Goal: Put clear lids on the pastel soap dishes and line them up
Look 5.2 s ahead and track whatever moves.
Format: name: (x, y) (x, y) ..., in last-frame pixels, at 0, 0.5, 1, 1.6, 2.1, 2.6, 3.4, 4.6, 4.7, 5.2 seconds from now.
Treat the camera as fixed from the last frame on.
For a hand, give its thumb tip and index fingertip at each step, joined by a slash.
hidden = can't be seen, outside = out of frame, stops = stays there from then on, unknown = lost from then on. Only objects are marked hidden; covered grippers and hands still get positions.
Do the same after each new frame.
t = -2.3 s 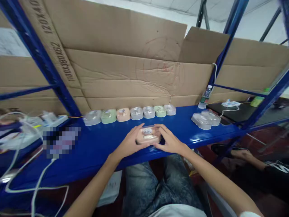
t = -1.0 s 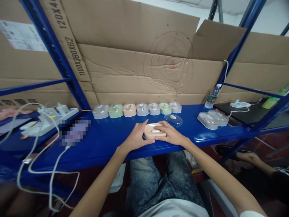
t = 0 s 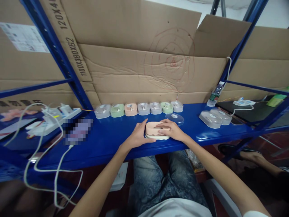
pink soap dish: (157, 129) (162, 118) (156, 130) (158, 130) (158, 131) (158, 132) (162, 128) (199, 121) stops
clear oval lid: (175, 119) (175, 119) (175, 119) (174, 117) (173, 119) (158, 128) (162, 124) (199, 118) stops
grey soap dish: (177, 107) (177, 107) (177, 107) (177, 107) (177, 107) (177, 107) (177, 107) (175, 106) (177, 107) (170, 121)
clear oval lid: (177, 104) (177, 104) (177, 104) (177, 104) (177, 104) (177, 104) (177, 104) (175, 104) (177, 104) (170, 118)
right hand: (159, 131)/(157, 126) (168, 118)/(165, 122) (158, 137)/(154, 128) (168, 122)/(164, 115) (173, 122)/(172, 114) (160, 135)/(155, 126) (165, 134)/(162, 124) (173, 112)/(176, 103) (175, 113)/(178, 106) (168, 128)/(170, 122)

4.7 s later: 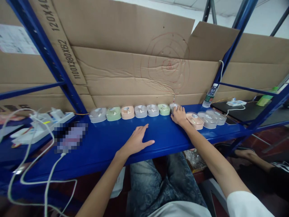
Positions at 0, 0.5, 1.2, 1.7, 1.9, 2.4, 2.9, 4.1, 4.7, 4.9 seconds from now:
grey soap dish: (174, 108) (167, 123) (153, 134) (154, 135) (153, 135) (155, 123) (153, 134) (155, 135) (155, 135) (156, 137)
clear oval lid: (174, 106) (168, 121) (164, 120) (165, 124) (169, 123) (169, 123) (169, 123) (166, 121) (164, 122) (157, 134)
left hand: (154, 140)/(150, 124) (154, 140)/(148, 122) (153, 143)/(145, 117) (152, 143)/(149, 122) (152, 143)/(148, 122) (153, 144)/(142, 118) (153, 144)/(144, 118) (152, 142)/(148, 121) (152, 142)/(147, 122) (153, 144)/(146, 122)
right hand: (172, 114)/(175, 108) (166, 130)/(168, 124) (163, 124)/(161, 115) (161, 130)/(159, 118) (155, 143)/(151, 127) (160, 125)/(158, 118) (157, 141)/(153, 127) (166, 125)/(164, 116) (165, 126)/(164, 115) (158, 139)/(153, 125)

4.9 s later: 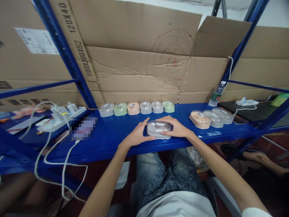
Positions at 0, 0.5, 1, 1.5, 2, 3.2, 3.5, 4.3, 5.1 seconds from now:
pink soap dish: (200, 119) (200, 119) (200, 119) (200, 119) (200, 119) (196, 113) (193, 109) (192, 105) (192, 105)
clear oval lid: (200, 117) (200, 117) (200, 117) (200, 117) (200, 117) (196, 111) (193, 107) (193, 103) (193, 103)
grey soap dish: (159, 131) (160, 131) (160, 132) (164, 128) (183, 119) (183, 115) (181, 109) (182, 106) (182, 106)
clear oval lid: (159, 127) (160, 128) (160, 128) (164, 125) (183, 116) (183, 113) (181, 107) (182, 103) (182, 103)
grey soap dish with clear lid: (213, 119) (213, 119) (213, 119) (213, 119) (213, 119) (213, 119) (213, 119) (211, 117) (202, 113)
grey soap dish with clear lid: (224, 116) (224, 116) (224, 116) (224, 116) (224, 116) (224, 116) (224, 116) (221, 113) (210, 109)
left hand: (156, 138)/(150, 117) (155, 138)/(153, 120) (155, 138)/(155, 122) (156, 138)/(153, 119) (155, 137)/(155, 122) (155, 136)/(155, 125) stops
right hand: (161, 133)/(156, 120) (163, 137)/(157, 125) (163, 138)/(156, 126) (164, 135)/(162, 122) (181, 123)/(184, 115) (183, 122)/(188, 112) (179, 113)/(185, 105) (207, 119)/(211, 110) (200, 112)/(202, 107)

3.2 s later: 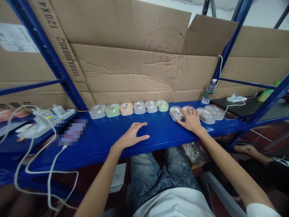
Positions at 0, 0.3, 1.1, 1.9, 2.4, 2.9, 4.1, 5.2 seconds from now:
pink soap dish: (189, 111) (187, 107) (186, 103) stops
clear oval lid: (189, 109) (187, 105) (186, 101) stops
grey soap dish: (176, 114) (174, 108) (176, 104) stops
clear oval lid: (176, 112) (174, 106) (176, 102) stops
green soap dish: (163, 106) (163, 106) (163, 106) (163, 106) (163, 106) hidden (149, 129) (149, 128)
clear oval lid: (163, 104) (163, 104) (163, 104) (163, 104) (163, 104) hidden (164, 115) (166, 116)
grey soap dish with clear lid: (206, 115) (206, 115) (203, 115) (195, 111) stops
grey soap dish with clear lid: (216, 112) (216, 112) (213, 110) (202, 106) stops
left hand: (149, 136)/(149, 124) (149, 136)/(149, 124) (149, 135)/(148, 124) (149, 135)/(148, 124) (149, 135)/(149, 124) (149, 134)/(148, 123) (150, 136)/(145, 119) (150, 135)/(142, 117)
right hand: (177, 121)/(182, 110) (173, 111)/(179, 104) (201, 117)/(204, 108) (194, 110)/(195, 105) (190, 109)/(193, 102) unknown

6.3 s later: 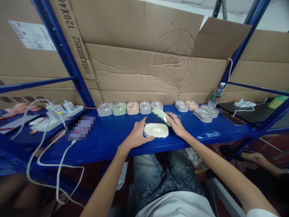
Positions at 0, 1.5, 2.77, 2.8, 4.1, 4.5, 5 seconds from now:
green soap dish: (160, 115) (157, 129) (158, 130) (158, 131) (159, 130) (159, 130) (178, 120)
clear oval lid: (175, 117) (170, 117) (159, 127) (159, 127) (159, 127) (159, 127) (178, 118)
right hand: (167, 117)/(163, 114) (171, 121)/(169, 114) (161, 135)/(153, 126) (161, 135)/(153, 126) (158, 138)/(152, 125) (159, 139)/(154, 124) (176, 126)/(178, 115)

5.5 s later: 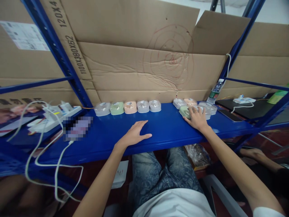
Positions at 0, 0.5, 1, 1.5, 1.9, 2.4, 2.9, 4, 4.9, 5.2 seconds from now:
grey soap dish: (155, 106) (155, 106) (155, 106) (159, 116) (154, 130) stops
clear oval lid: (155, 104) (155, 104) (155, 104) (159, 114) (154, 127) (166, 115) (168, 116) (165, 115) (154, 125) (154, 126)
left hand: (152, 134)/(149, 121) (152, 134)/(149, 121) (152, 134)/(149, 121) (152, 133)/(147, 117) (153, 138)/(148, 117) (153, 138)/(149, 120) (152, 137)/(149, 118) (153, 137)/(148, 118) (152, 136)/(145, 115) (152, 136)/(146, 116)
right hand: (184, 116)/(189, 109) (185, 116)/(191, 108) (169, 110)/(174, 100) (159, 122)/(161, 114) (156, 136)/(152, 122) (166, 117)/(168, 111) (154, 137)/(150, 123) (160, 121)/(160, 110) (154, 135)/(148, 125) (155, 133)/(150, 123)

